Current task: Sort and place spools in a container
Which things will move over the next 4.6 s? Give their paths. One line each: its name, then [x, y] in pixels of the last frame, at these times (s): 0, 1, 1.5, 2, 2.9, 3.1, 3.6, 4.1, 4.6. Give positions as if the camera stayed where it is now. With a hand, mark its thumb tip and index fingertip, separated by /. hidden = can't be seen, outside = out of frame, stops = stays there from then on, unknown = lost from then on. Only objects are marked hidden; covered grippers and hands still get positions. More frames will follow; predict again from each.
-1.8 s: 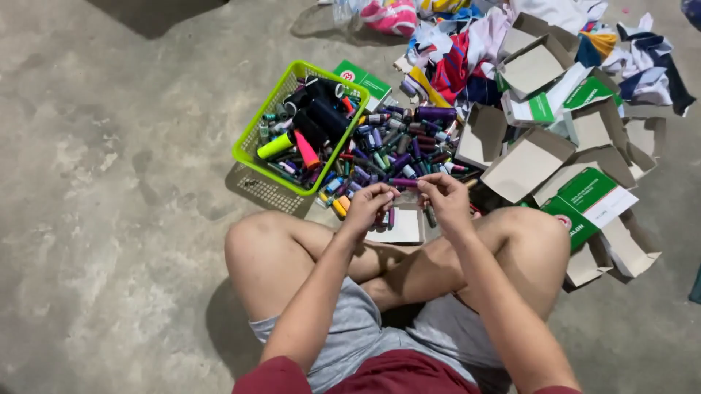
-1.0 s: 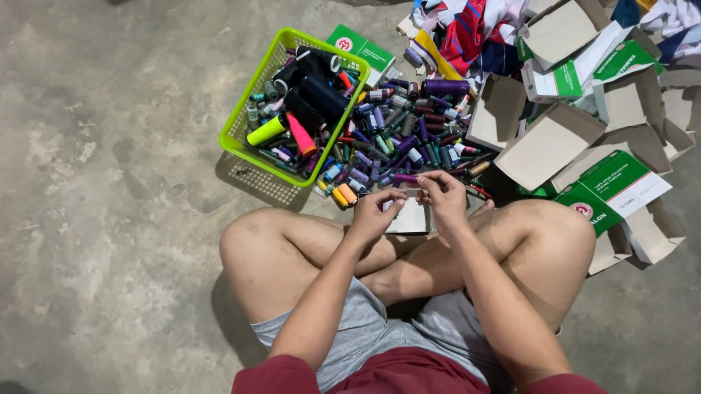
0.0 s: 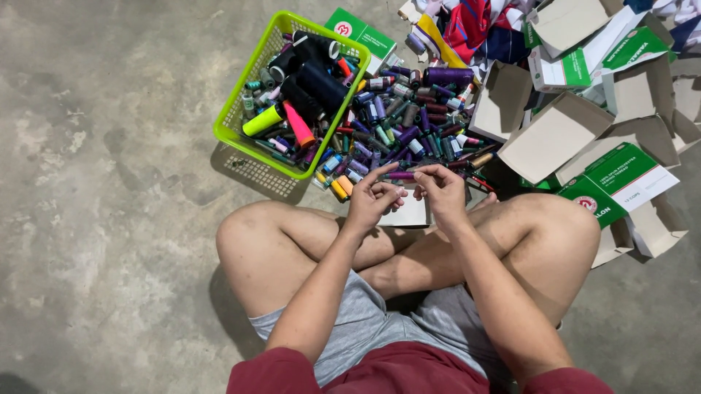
slim magenta thread spool: [402, 175] [375, 171] [380, 172] [390, 175] stops
small dark thread snips: hidden hidden [464, 170] [469, 140] [416, 168] stops
left hand: [400, 191]/[396, 166] [381, 180]/[375, 162] [383, 185]/[379, 165] [392, 192]/[389, 170] stops
right hand: [418, 174]/[416, 170] [476, 182]/[477, 174] [478, 172]/[484, 171] [466, 160]/[453, 151] [406, 175]/[410, 198] [403, 177]/[411, 199] stops

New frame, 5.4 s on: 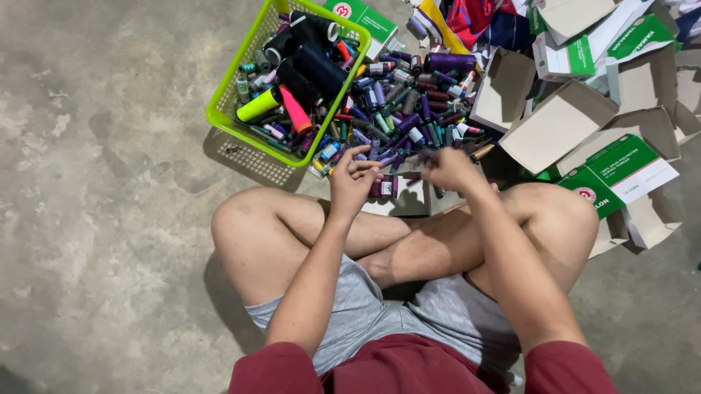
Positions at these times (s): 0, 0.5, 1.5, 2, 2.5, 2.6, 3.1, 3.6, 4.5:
small dark thread snips: [423, 160] [413, 165] [404, 170] [458, 148] [417, 175] [415, 175] [410, 174] [433, 168] hidden
left hand: [374, 171]/[370, 148] [377, 170]/[374, 154] [384, 177]/[375, 138] [366, 161]/[386, 188] [368, 189]/[386, 204] [387, 190]/[399, 198] [416, 205]/[405, 220] [423, 189]/[425, 200] [451, 227]/[436, 218]
right hand: [420, 179]/[431, 180] [417, 179]/[423, 181] [385, 179]/[387, 171] [446, 155]/[452, 149] [423, 194]/[425, 185] [420, 190]/[427, 189] [420, 188]/[424, 190] [437, 180]/[440, 183] [414, 187]/[423, 129]

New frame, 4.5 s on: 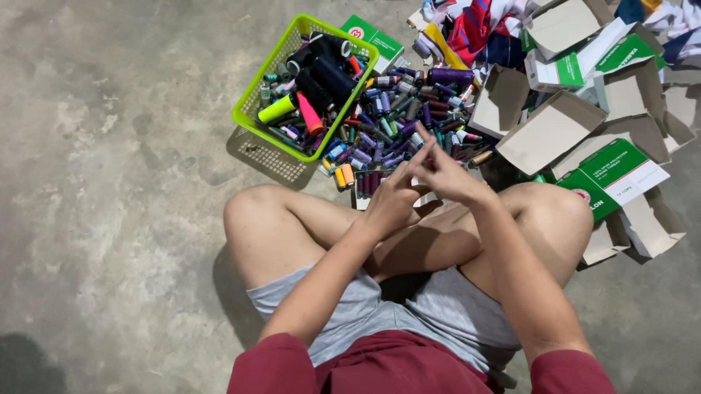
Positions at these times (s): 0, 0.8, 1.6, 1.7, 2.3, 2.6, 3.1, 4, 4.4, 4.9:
small dark thread snips: hidden hidden [461, 124] [452, 130] [397, 165] [408, 160] [439, 132] [415, 132] [434, 132] [438, 125]
left hand: [441, 204]/[426, 195] [419, 217]/[407, 194] [347, 166]/[351, 162] [352, 169]/[347, 167] [363, 181]/[356, 178] [375, 183]/[378, 178] [387, 169]/[390, 163] [369, 131]/[377, 124] [387, 148]/[388, 131] [379, 133]/[373, 123]
right hand: [406, 166]/[416, 116] [380, 167]/[386, 121] [448, 133]/[453, 130] [437, 151]/[444, 151] [398, 169]/[403, 171] [408, 163]/[415, 171] [430, 136]/[431, 137] [413, 135]/[405, 122] [430, 135]/[425, 138] [434, 135]/[431, 134]

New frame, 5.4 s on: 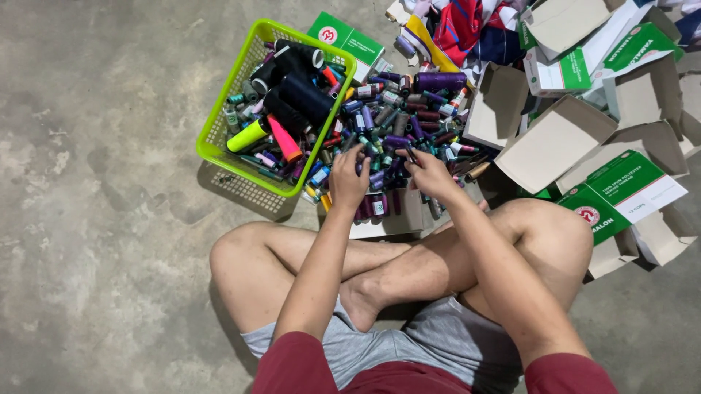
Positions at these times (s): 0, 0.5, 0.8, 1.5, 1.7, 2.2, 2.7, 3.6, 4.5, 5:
small dark thread snips: [411, 155] [410, 160] [418, 152] [436, 145] [453, 135] [426, 140] [432, 145] [437, 135] hidden hidden
purple spool with white label: hidden hidden hidden hidden hidden hidden hidden [393, 128] [392, 192] [400, 183]
left hand: [367, 159]/[363, 148] [368, 172]/[364, 170] [364, 166]/[363, 159] [398, 175]/[396, 155] [401, 173]/[398, 164] [403, 138]/[389, 109] [383, 126]/[384, 97] [390, 134]/[388, 112] [376, 205]/[366, 182] [350, 192]/[348, 185]
right hand: [407, 165]/[398, 156] [406, 171]/[395, 162] [413, 160]/[400, 152] [434, 149]/[418, 138] [447, 142]/[436, 133] [416, 156]/[412, 140] [420, 150]/[420, 141] [425, 147]/[438, 125] [401, 196]/[399, 175] [406, 173]/[410, 169]

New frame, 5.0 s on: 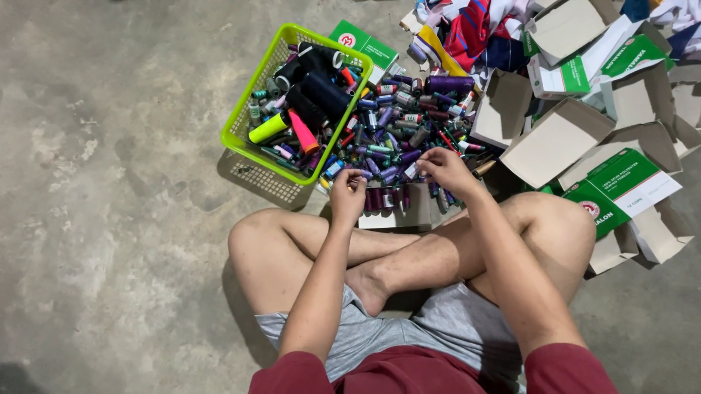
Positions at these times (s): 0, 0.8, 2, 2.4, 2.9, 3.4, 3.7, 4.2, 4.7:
purple spool with white label: [412, 171] [414, 195] [408, 196] stops
dark purple spool with white label: hidden hidden hidden hidden [417, 83] [410, 135] [397, 163] [398, 176] [410, 182]
left hand: [364, 181]/[362, 174] [368, 180]/[368, 173] [372, 181]/[371, 173] [411, 126]/[410, 120] [421, 89]/[412, 84] [403, 137]/[405, 138] [391, 177]/[391, 164] [386, 183]/[385, 178] [402, 172]/[391, 176]
right hand: [418, 163]/[421, 160] [413, 181]/[415, 179] [425, 163]/[426, 153] [439, 136]/[441, 121] [441, 130]/[441, 119] [417, 137]/[416, 128] [403, 174]/[403, 169] [419, 177]/[421, 176] [419, 174]/[415, 177]

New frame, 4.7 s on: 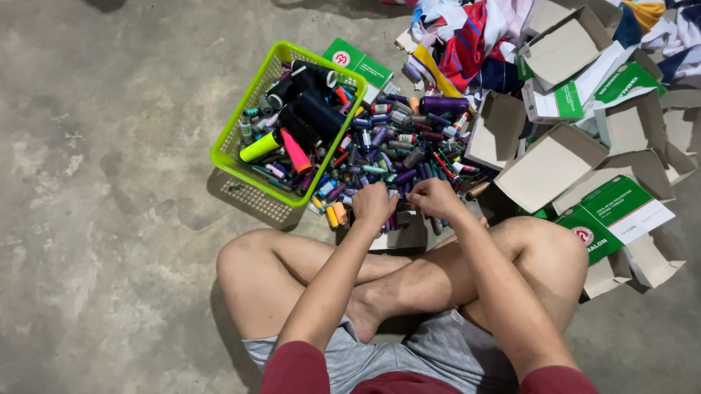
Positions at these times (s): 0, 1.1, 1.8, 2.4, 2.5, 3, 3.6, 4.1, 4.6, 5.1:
dark purple spool with white label: [403, 204] [415, 209] [415, 214] stops
left hand: [395, 194]/[384, 198] [351, 215]/[342, 216] [350, 219]/[343, 221] [347, 218]/[342, 225] [348, 220]/[343, 226] [359, 253]/[356, 251] [367, 260]/[360, 256] [356, 231]/[350, 233] [351, 223]/[342, 228] [355, 226]/[349, 233]
right hand: [413, 197]/[408, 199] [414, 199]/[422, 195] [414, 214]/[419, 205] [421, 218]/[423, 214] [423, 223]/[427, 215] [423, 262]/[425, 243] [431, 294]/[432, 261] [441, 242]/[435, 225] [425, 225]/[422, 217] [420, 229]/[418, 216]

